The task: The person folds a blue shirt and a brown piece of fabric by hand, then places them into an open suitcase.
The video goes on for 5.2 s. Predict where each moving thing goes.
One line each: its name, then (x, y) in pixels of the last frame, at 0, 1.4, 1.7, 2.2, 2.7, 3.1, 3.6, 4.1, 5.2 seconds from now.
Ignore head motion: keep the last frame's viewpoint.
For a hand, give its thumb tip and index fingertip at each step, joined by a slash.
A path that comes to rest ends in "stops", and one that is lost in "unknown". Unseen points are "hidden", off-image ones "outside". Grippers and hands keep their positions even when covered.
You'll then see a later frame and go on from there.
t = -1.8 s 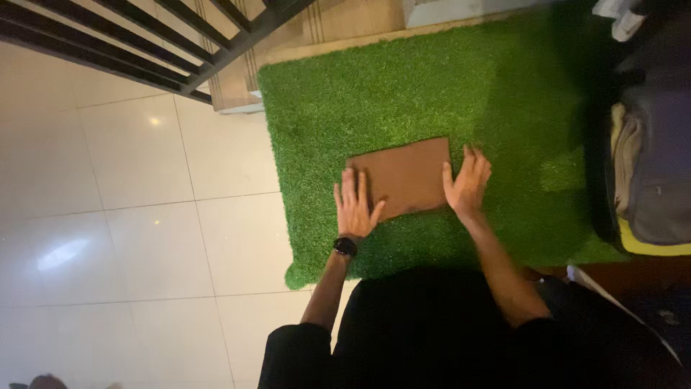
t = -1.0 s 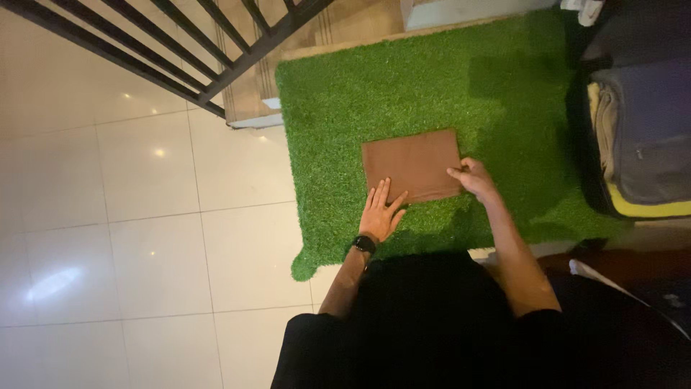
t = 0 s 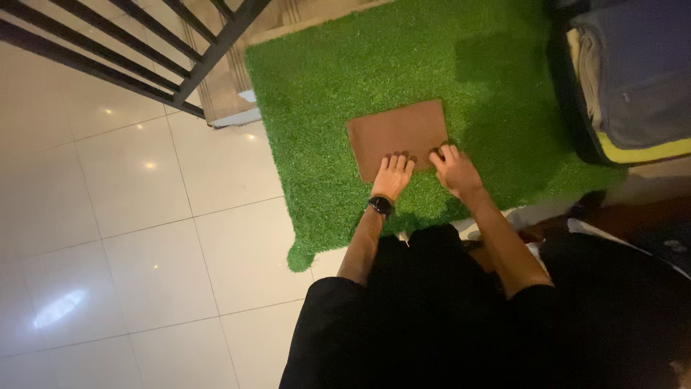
folded brown fabric: (397, 138) (398, 130) (401, 125) (401, 120) (457, 118) (619, 131) outside outside outside
left hand: (403, 169)/(408, 160) (395, 177)/(390, 173) (396, 151)/(390, 123) (371, 139)/(353, 121) (437, 125)/(414, 70) (600, 109)/(595, 99) outside outside outside
right hand: (439, 170)/(432, 156) (402, 155)/(404, 142) (401, 136)/(406, 105) (426, 100)/(435, 91) (449, 103)/(454, 90) (653, 95)/(628, 98) outside outside outside

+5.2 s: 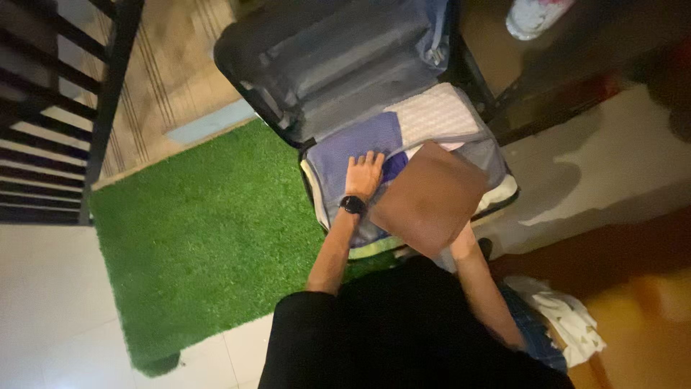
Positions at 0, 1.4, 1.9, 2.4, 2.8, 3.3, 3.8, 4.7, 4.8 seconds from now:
folded brown fabric: (430, 199) (443, 187) (410, 180) (400, 177) (402, 174) (397, 177) (402, 167) stops
left hand: (380, 165)/(379, 154) (382, 199)/(380, 183) (400, 214)/(407, 202) (399, 214)/(403, 203) (400, 219)/(410, 208) (372, 225)/(378, 212) (377, 233)/(377, 214) (413, 201)/(417, 190) (409, 202)/(414, 192)
right hand: (432, 173)/(425, 176) (411, 183)/(415, 181) (379, 196)/(383, 186) (372, 202)/(375, 190) (368, 200)/(369, 188) (394, 194)/(396, 180) (449, 202)/(444, 199) (436, 196)/(427, 190) (437, 198)/(429, 192)

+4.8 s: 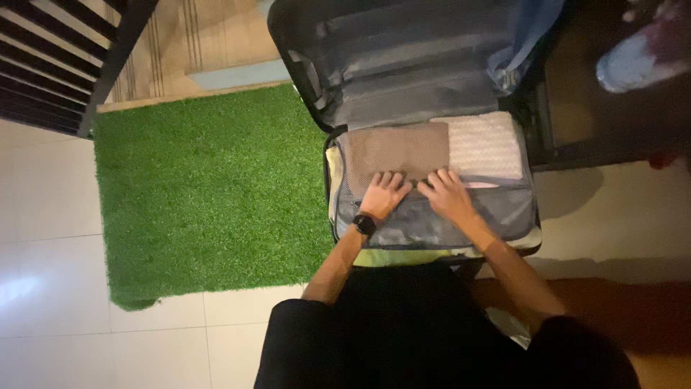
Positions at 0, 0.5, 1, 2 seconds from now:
left hand: (400, 192)/(408, 182) (377, 193)/(386, 182) (373, 191)/(386, 180) (379, 111)/(399, 92)
right hand: (429, 194)/(422, 186) (430, 188)/(426, 186) (441, 192)/(444, 182) (393, 114)/(420, 96)

